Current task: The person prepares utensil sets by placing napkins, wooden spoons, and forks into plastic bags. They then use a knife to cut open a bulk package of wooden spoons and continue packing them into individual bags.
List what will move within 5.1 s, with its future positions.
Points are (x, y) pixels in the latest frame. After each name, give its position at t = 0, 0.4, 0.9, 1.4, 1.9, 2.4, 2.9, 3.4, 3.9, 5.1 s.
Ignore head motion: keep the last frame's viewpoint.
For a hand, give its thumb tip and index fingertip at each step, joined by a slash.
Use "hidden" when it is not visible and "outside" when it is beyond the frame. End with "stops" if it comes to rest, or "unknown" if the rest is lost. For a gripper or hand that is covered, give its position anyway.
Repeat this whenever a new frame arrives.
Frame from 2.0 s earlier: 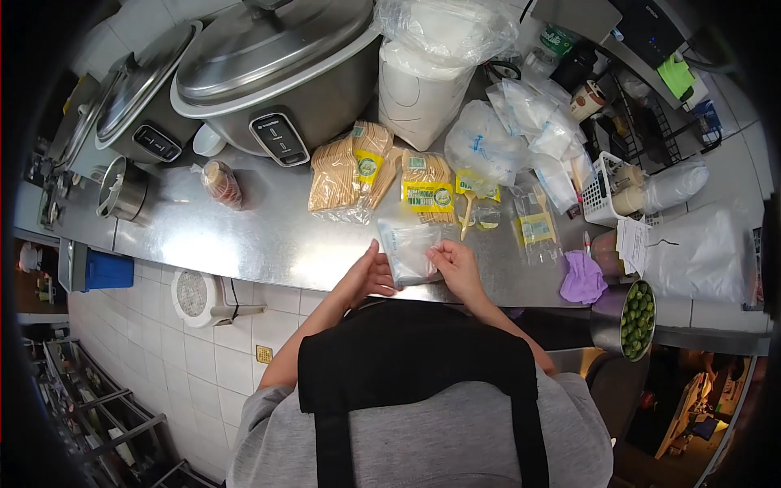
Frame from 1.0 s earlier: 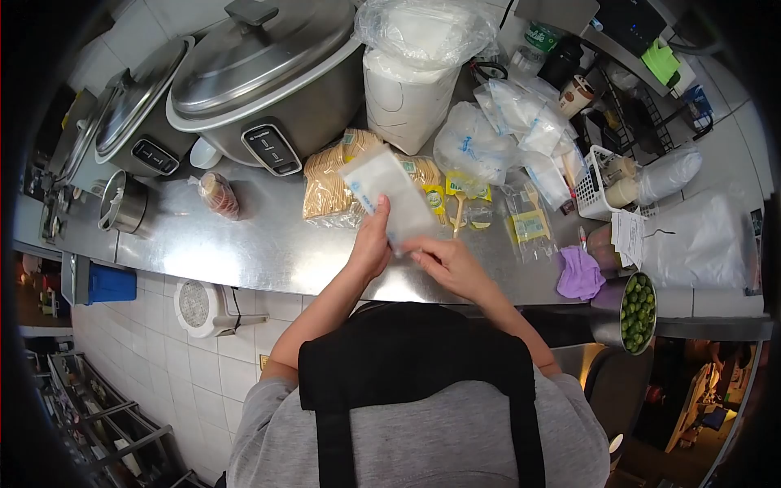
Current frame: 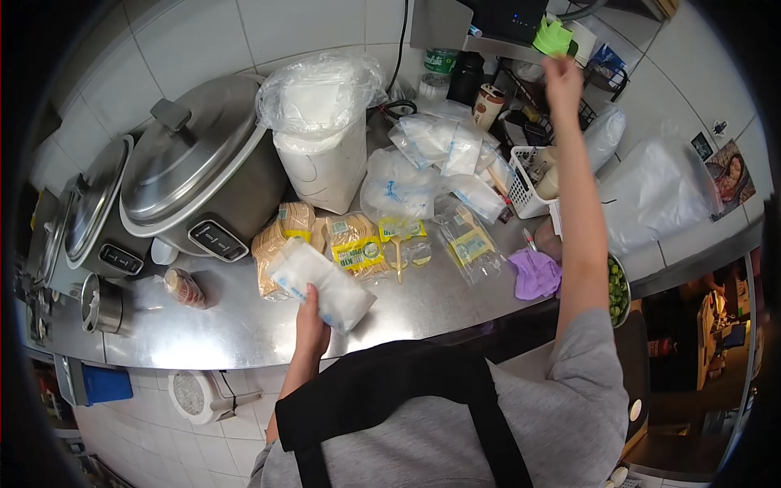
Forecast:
filled plastic utensil bag: (321, 284) (319, 288) (316, 292) (320, 278) (345, 280) (338, 288) (332, 282) (430, 150) (433, 128) (433, 128)
right hand: (541, 58)/(549, 57) (562, 12)/(557, 23) (574, 27)/(571, 32) (575, 39)/(576, 45) (358, 242)/(340, 204) (326, 276)/(313, 240) (344, 273)/(345, 256) (458, 164)/(444, 166) (510, 247)/(520, 230) (368, 181)/(375, 183)

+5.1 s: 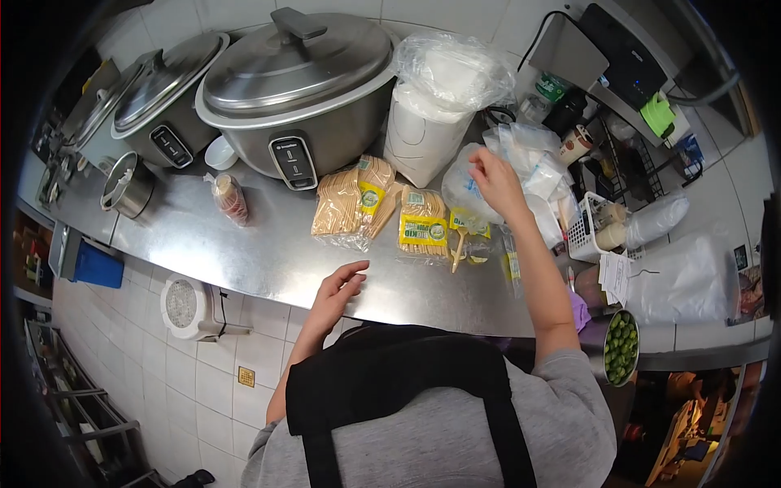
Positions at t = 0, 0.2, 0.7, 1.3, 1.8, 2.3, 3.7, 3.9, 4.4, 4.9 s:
clear plastic bag with blue print: hidden hidden (505, 202) (440, 270) (385, 216) (354, 220) (379, 287) (386, 283) (396, 281) (426, 252)
left hand: (361, 278)/(368, 264) (345, 283)/(350, 271) (411, 270)/(419, 259) (427, 255)/(427, 240) (341, 196)/(348, 195) (330, 218)/(337, 217) (410, 256)/(404, 222) (402, 251)/(394, 217) (400, 253)/(390, 219) (412, 232)/(424, 219)
right hand: (473, 167)/(477, 171) (513, 206)/(517, 205) (513, 211)/(516, 210) (483, 257)/(483, 250) (478, 226)/(472, 208) (412, 238)/(420, 209) (399, 269)/(409, 265) (403, 273)/(408, 268) (422, 262)/(430, 259) (439, 239)/(446, 228)

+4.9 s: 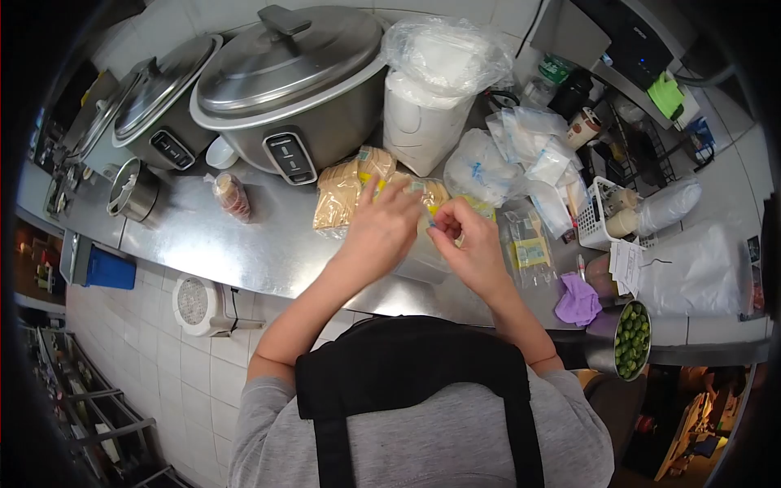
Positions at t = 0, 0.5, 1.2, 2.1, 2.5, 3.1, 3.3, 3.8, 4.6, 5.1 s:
clear plastic bag with blue print: (421, 244) (403, 187) (387, 214) (423, 197) (472, 200) (464, 204) (469, 213) (455, 226) (385, 259) (416, 268)
white paper napkin: hidden hidden hidden (485, 173) (500, 268) (484, 276) (485, 284) (443, 226) (366, 267) (401, 266)
left hand: (407, 224)/(419, 210) (370, 256)/(392, 231) (377, 267)/(392, 243) (424, 256)/(440, 233) (443, 255)/(470, 228) (441, 254)/(472, 217) (450, 271)/(491, 243) (456, 308)/(503, 279) (366, 277)/(365, 272) (370, 275)/(370, 263)
right hand: (435, 231)/(440, 219) (445, 231)/(445, 212) (460, 58)/(455, 51) (507, 190)/(504, 187) (484, 289)/(483, 266) (478, 297)/(471, 271) (475, 285)/(470, 258) (454, 236)/(446, 220) (387, 273)/(370, 261) (470, 278)/(469, 280)

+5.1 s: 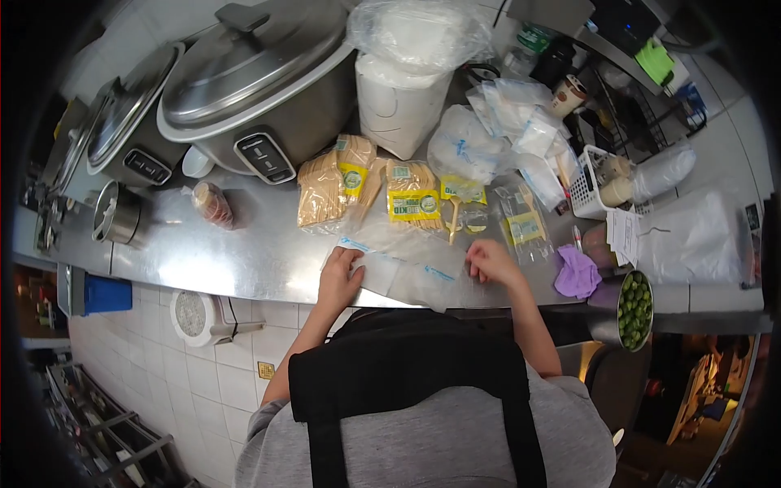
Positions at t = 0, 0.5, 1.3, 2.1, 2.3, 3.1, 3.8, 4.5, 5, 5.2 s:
clear plastic bag with blue print: (406, 264) (396, 261) (396, 261) (396, 261) (396, 261) (396, 261) (399, 259) (412, 253) (413, 244) (422, 244)
white paper napkin: (381, 271) (381, 271) (381, 271) (381, 271) (381, 271) (381, 271) (381, 271) (390, 268) (391, 263) (398, 260)
wooden spoon: (454, 218) (471, 225) (409, 255) (425, 237) (427, 238) (411, 243) (477, 304) (449, 255) (473, 247) (508, 245)
wooden fork: (532, 209) (532, 209) (538, 211) (530, 202) (442, 224) (412, 247) (473, 302) (445, 253) (469, 246) (503, 242)
left hand: (361, 269)/(360, 256) (366, 261)/(362, 252) (404, 231)/(417, 224) (398, 209)/(434, 211) (397, 200)/(432, 200) (384, 195)/(404, 196) (437, 277)/(458, 274) (437, 223)/(435, 224) (433, 208)/(433, 210) (431, 205)/(432, 209)
right hand: (465, 261)/(464, 263) (473, 252)/(480, 254) (539, 240)/(540, 233) (569, 227)/(561, 218) (469, 247)/(457, 235) (424, 276)/(422, 251) (501, 317)/(495, 321) (472, 266)/(469, 268) (499, 264)/(499, 261) (536, 270)/(535, 269)

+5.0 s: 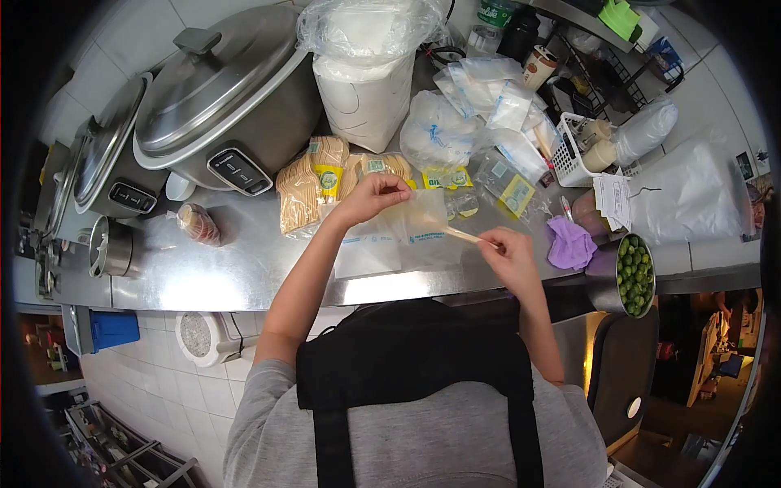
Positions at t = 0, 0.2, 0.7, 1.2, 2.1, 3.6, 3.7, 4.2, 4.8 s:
clear plastic bag with blue print: (390, 235) (399, 234) (403, 227) (388, 192) (435, 225) (456, 259) (444, 273) (420, 244) (500, 205)
white paper napkin: (364, 256) (369, 253) (377, 244) (390, 235) (412, 220) hidden hidden (399, 264) (448, 251)
wooden spoon: (451, 231) (488, 224) (419, 227) hidden hidden (433, 279) (428, 285) (403, 271) (479, 231)
wooden fork: (449, 229) (484, 221) (416, 226) hidden hidden (437, 277) (432, 283) (406, 267) (482, 229)
left hand: (409, 196)/(409, 199) (406, 194)/(408, 198) (421, 194)/(422, 194) (381, 156)/(382, 155) (374, 240)/(377, 233) (421, 266)/(428, 264) (424, 274)/(426, 273) (389, 267)/(386, 266) (449, 253)/(460, 234)
right hand: (482, 244)/(483, 241) (522, 246)/(521, 245) (454, 229)/(456, 227) (443, 222)/(442, 214) (511, 221)/(510, 222) (525, 203)/(528, 195) (474, 244)/(473, 224) (513, 188)/(511, 190) (516, 201)/(514, 198)

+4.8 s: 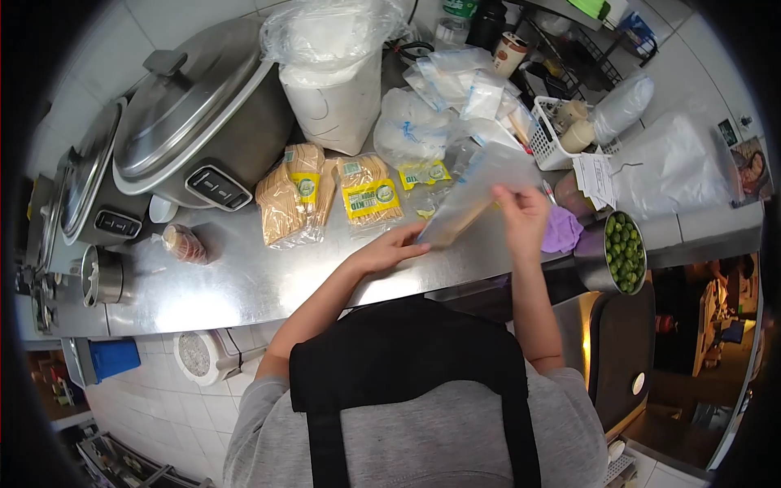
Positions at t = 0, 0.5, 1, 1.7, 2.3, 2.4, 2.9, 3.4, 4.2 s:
clear plastic bag with blue print: (476, 195) (469, 241) (465, 240) (450, 226) (451, 216) (447, 214) (416, 181) (418, 182) (364, 203)
white paper napkin: (433, 246) (470, 233) (465, 229) (449, 211) (451, 205) (447, 204) (412, 176) (414, 176) (360, 198)
left hand: (431, 248)/(441, 229) (448, 274)/(452, 270) (429, 244)/(436, 263) (456, 224)/(461, 222) (449, 217)/(455, 224) (440, 209)/(449, 218) (401, 182)/(428, 183) (405, 181)/(431, 186) (352, 208)/(369, 202)
right hand: (492, 190)/(490, 187) (474, 289)/(474, 281) (479, 255)/(477, 263) (472, 244)/(472, 252) (465, 228)/(467, 232) (470, 218)/(472, 221) (463, 222)/(446, 223) (434, 235)/(431, 240) outside

